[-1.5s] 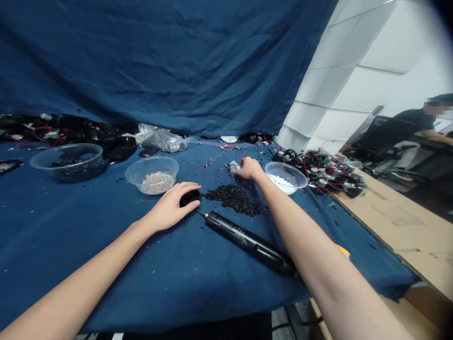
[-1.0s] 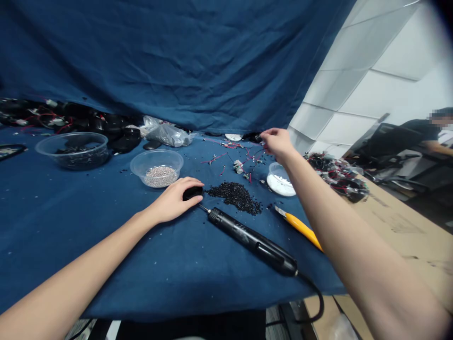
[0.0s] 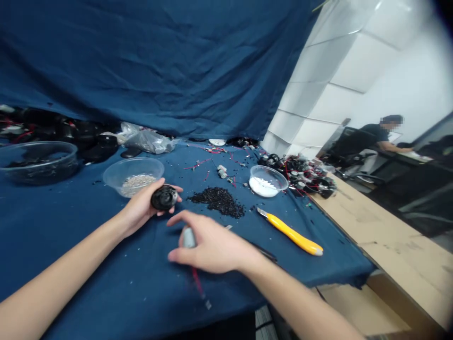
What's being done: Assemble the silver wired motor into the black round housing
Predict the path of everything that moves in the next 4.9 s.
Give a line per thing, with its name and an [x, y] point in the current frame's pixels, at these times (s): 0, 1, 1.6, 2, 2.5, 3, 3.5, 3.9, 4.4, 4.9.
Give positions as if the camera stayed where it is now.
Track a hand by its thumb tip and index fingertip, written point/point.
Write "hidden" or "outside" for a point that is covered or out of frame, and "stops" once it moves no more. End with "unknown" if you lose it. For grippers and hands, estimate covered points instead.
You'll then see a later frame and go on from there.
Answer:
black round housing: [164, 198] [175, 198] [174, 201] [182, 198] [173, 201] [181, 211] [181, 211] [181, 211] hidden hidden
silver wired motor: [189, 238] [187, 228] [187, 228] [187, 228] [187, 228] [187, 228] [190, 208] [185, 197] stops
left hand: [173, 177]/[186, 189] [180, 181]/[186, 194] [181, 183]/[188, 196] [182, 182]/[185, 199] [180, 184]/[185, 197] [185, 201]/[169, 212] [197, 212]/[188, 216] [193, 200]/[191, 198] stops
right hand: [175, 253]/[173, 224] [251, 165]/[246, 164] [261, 173]/[265, 176] [213, 175]/[210, 177] [192, 197]/[186, 196] [193, 195]/[186, 195] [203, 185]/[204, 184] [198, 193]/[196, 192] stops

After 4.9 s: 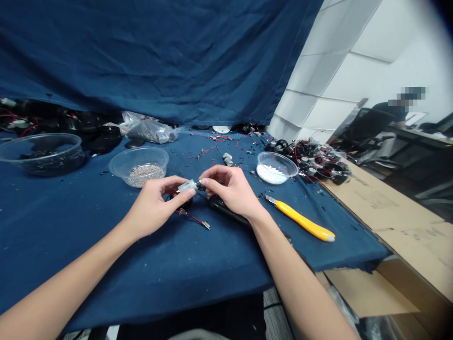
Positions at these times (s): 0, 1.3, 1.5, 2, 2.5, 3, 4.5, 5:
right hand: [199, 182]/[199, 183] [201, 184]/[202, 187] [200, 186]/[203, 188] [200, 191]/[203, 191] [202, 185]/[205, 189] [199, 190]/[204, 192] [202, 174]/[212, 195] [204, 175]/[209, 198]

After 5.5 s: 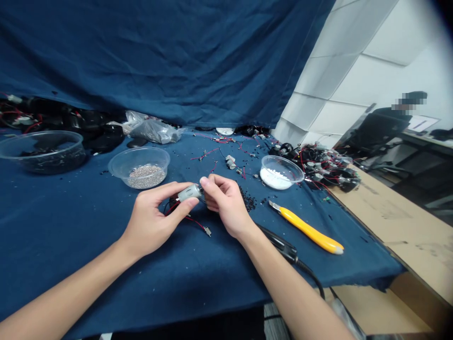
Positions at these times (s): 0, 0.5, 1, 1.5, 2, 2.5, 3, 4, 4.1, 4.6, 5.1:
silver wired motor: [189, 194] [187, 192] [189, 193] [187, 194] [189, 215] [194, 223] [200, 231] [204, 241] [204, 241] [213, 245] [212, 245]
small white plastic gear: [204, 189] [204, 188] [205, 187] [211, 183] [227, 191] [225, 198] [224, 200] [228, 205] stops
left hand: [196, 199]/[199, 188] [194, 197]/[197, 188] [196, 198]/[200, 188] [193, 198]/[195, 189] [200, 219]/[203, 197] unknown
right hand: [200, 178]/[216, 197] [201, 180]/[217, 195] [203, 177]/[214, 196] [210, 169]/[217, 195] [220, 173]/[228, 205] [220, 181]/[223, 218] [218, 183]/[219, 221] [219, 186]/[229, 222] stops

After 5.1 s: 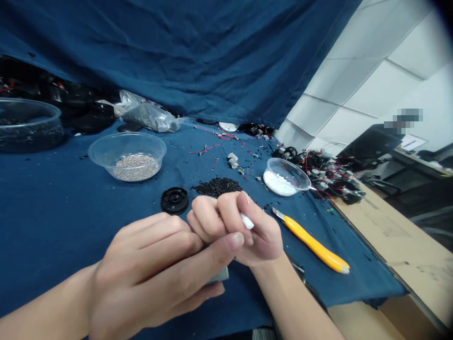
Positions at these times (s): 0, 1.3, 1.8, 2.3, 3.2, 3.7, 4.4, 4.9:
silver wired motor: [217, 275] [221, 278] [220, 277] [222, 277] [201, 255] [189, 242] [190, 230] [193, 222]
left hand: [214, 266]/[227, 249] [225, 268]/[239, 249] [222, 268]/[237, 247] [220, 268]/[235, 251] unknown
right hand: [238, 195]/[245, 242] [241, 200]/[244, 244] [242, 199]/[246, 245] [240, 198]/[245, 244] [239, 188]/[241, 236] outside [244, 320]/outside unknown

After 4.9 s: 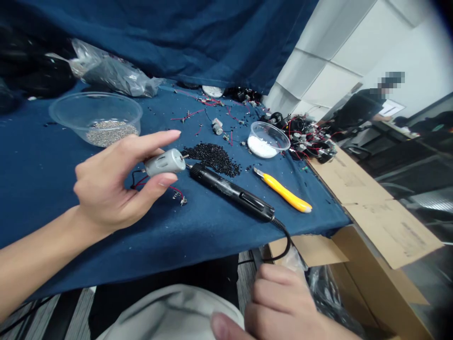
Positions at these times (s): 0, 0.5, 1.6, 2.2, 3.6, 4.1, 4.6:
silver wired motor: [166, 163] [166, 165] [176, 168] [172, 164] hidden hidden [157, 187]
small white plastic gear: hidden hidden [201, 170] [193, 191] hidden hidden [202, 188]
left hand: [171, 164]/[173, 133] [177, 175]/[178, 140] [179, 177]/[181, 160] [174, 174]/[175, 155] unknown

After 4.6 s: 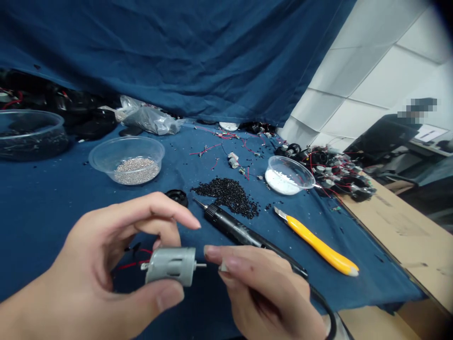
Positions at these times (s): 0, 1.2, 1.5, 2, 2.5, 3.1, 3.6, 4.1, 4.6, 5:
silver wired motor: [171, 266] [186, 239] [187, 241] [191, 244] [187, 244] [187, 244] [190, 247] [191, 242] stops
small white plastic gear: [224, 267] [209, 240] [210, 241] [211, 247] [210, 246] [205, 248] [206, 250] [207, 250] [208, 244] [209, 243]
left hand: [192, 276]/[197, 232] [190, 246]/[189, 234] [192, 247]/[190, 237] [199, 255]/[195, 244] [194, 251]/[194, 243] [191, 255]/[197, 243] [197, 259]/[202, 244] unknown
right hand: [227, 274]/[224, 265] [210, 243]/[207, 242] [211, 245]/[208, 247] [211, 253]/[209, 255] [205, 251]/[211, 264] [207, 254]/[203, 256] [210, 256]/[209, 261] [211, 254]/[210, 262] [209, 251]/[209, 255] [212, 249]/[209, 251]

